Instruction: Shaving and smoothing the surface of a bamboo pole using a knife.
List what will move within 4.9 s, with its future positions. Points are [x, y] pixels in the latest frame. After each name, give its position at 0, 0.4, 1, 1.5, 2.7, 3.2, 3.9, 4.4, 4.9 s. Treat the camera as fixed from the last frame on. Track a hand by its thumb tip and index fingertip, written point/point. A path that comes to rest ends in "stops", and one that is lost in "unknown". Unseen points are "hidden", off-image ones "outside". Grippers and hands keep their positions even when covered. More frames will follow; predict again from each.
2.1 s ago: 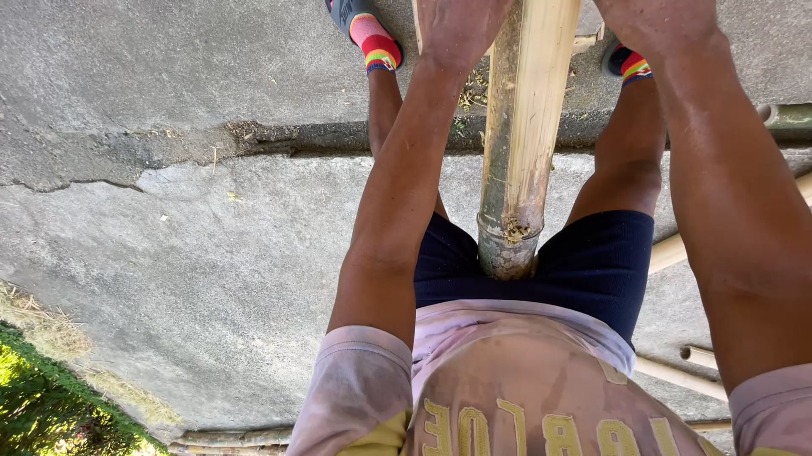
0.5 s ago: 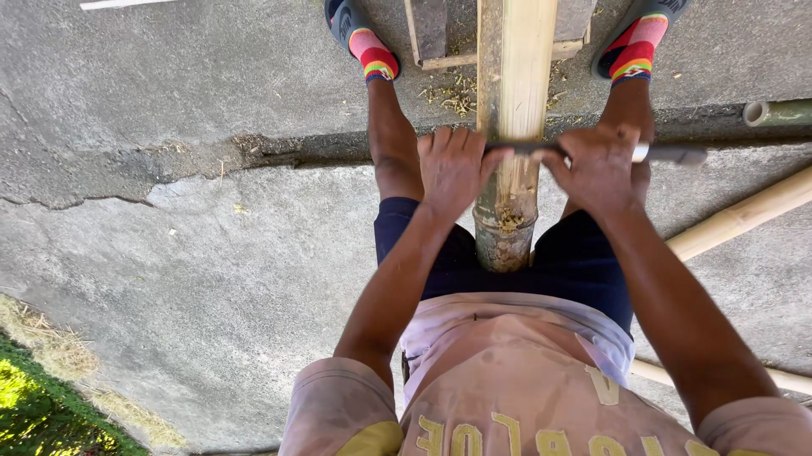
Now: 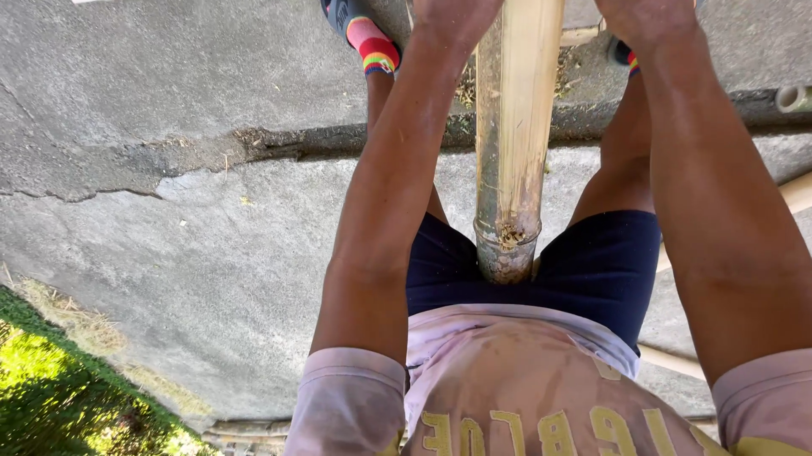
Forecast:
long machete knife with dark handle: [574, 160] [570, 151] [564, 138] [556, 190] [578, 52] [586, 56] outside [558, 71] [563, 76]

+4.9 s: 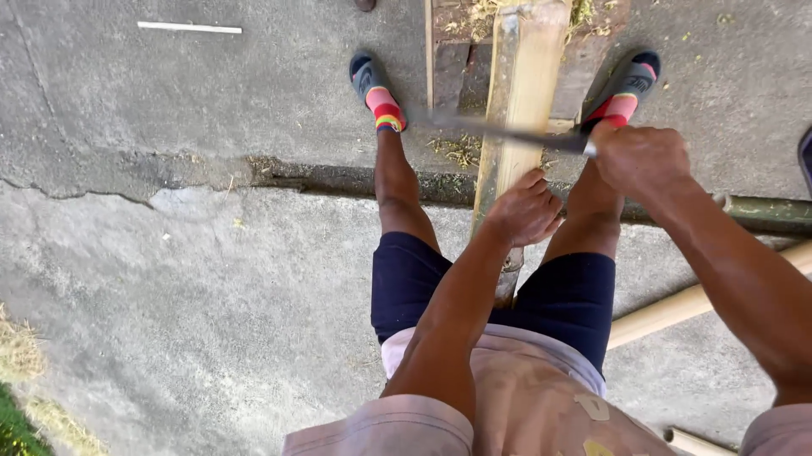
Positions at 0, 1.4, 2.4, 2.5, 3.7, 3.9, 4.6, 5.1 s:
long machete knife with dark handle: [548, 141] [550, 134] [543, 107] [540, 104] [544, 20] [542, 21] [535, 25] [541, 21]
right hand: [618, 142]/[630, 133] [619, 144]/[636, 138] [593, 125]/[616, 113] [583, 121]/[608, 103] [580, 33]/[597, 28] unknown

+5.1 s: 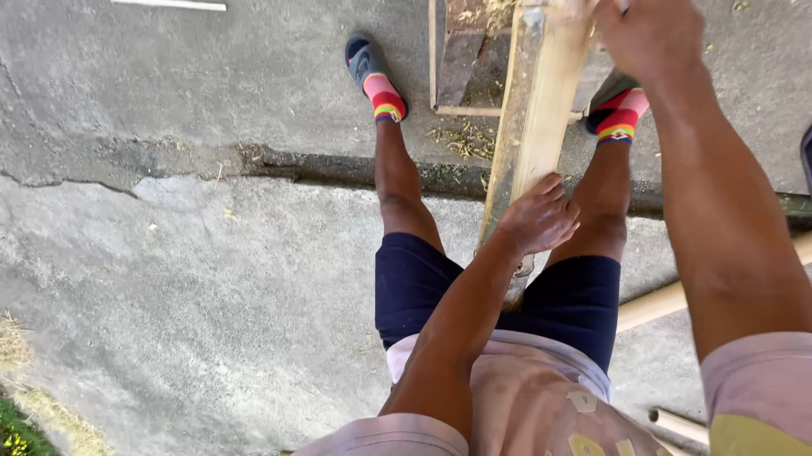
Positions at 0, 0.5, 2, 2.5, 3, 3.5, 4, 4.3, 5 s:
long machete knife with dark handle: [576, 6] [583, 2] [564, 40] [567, 27] [572, 12] [586, 8] [600, 5] [578, 20] [603, 18]
right hand: [593, 21]/[611, 24] [618, 19]/[637, 32] [600, 37]/[620, 37] [605, 20]/[626, 30] [613, 19]/[639, 21] unknown

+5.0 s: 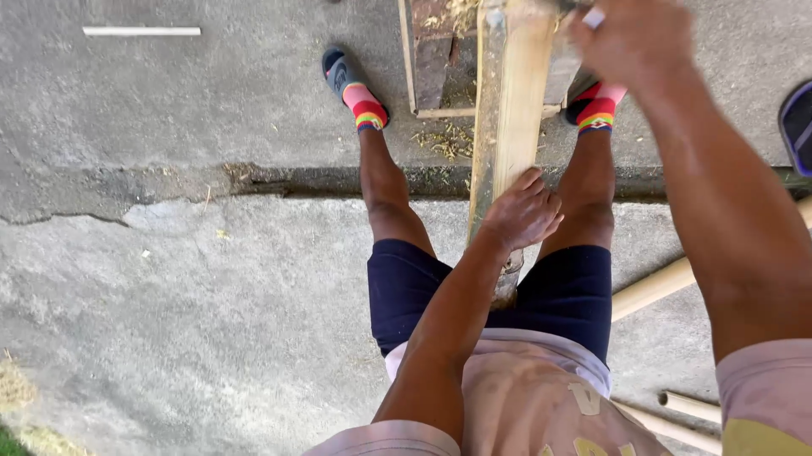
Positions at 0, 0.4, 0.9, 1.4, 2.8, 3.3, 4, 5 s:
long machete knife with dark handle: [566, 4] [542, 19] [516, 36] hidden [536, 22] outside [552, 101] [549, 110]
right hand: [574, 31]/[597, 32] [576, 14]/[600, 16] [561, 37]/[582, 36] unknown

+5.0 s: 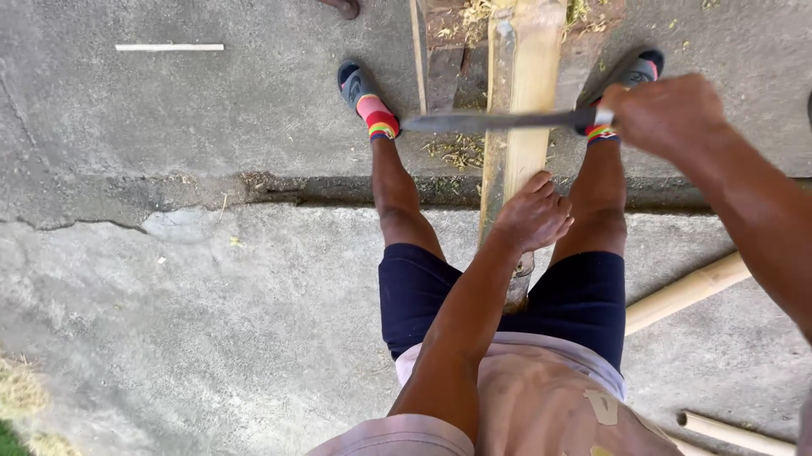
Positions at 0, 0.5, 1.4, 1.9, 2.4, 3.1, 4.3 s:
long machete knife with dark handle: [552, 119] [585, 29] [568, 48] [536, 92] [624, 23] [558, 210] [545, 206]
left hand: [573, 219]/[551, 211] [576, 221]/[552, 211] [575, 222]/[552, 212] [575, 223]/[551, 213] [583, 219]/[570, 211] [511, 211]/[477, 208] [498, 160]/[484, 186]
right hand: [630, 113]/[639, 100] [614, 80]/[639, 69] [601, 86]/[626, 76] [598, 113]/[616, 96] [668, 61]/[682, 49] [556, 229]/[585, 211] [555, 178]/[572, 195]

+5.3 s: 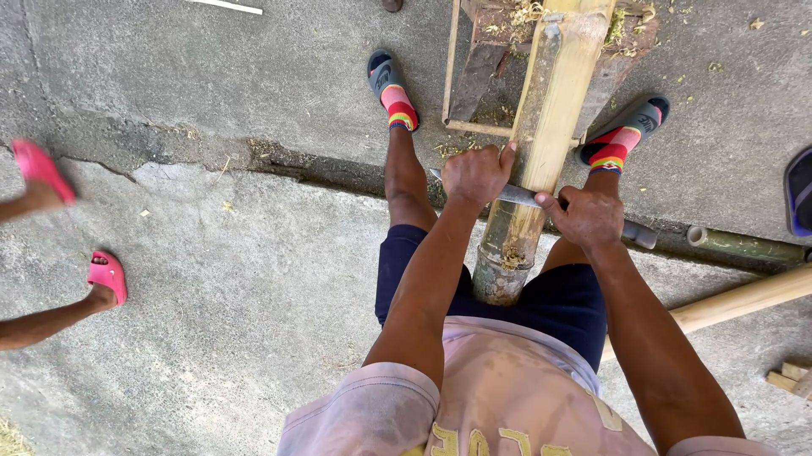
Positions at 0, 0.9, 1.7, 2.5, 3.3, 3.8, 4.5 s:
long machete knife with dark handle: [539, 201] [582, 132] [614, 59] [569, 200] [637, 50] [611, 118] [566, 235]
left hand: [513, 144]/[492, 168] [513, 137]/[485, 134] [534, 65]/[505, 54] [506, 189]/[482, 183] [554, 47]/[526, 38] [541, 109]/[512, 105] [508, 219]/[482, 216]
right hand: [538, 195]/[563, 209] [573, 136]/[591, 142] [577, 67]/[618, 73] [538, 195]/[573, 206] [604, 65]/[638, 69] [579, 123]/[615, 138] [540, 228]/[568, 242]

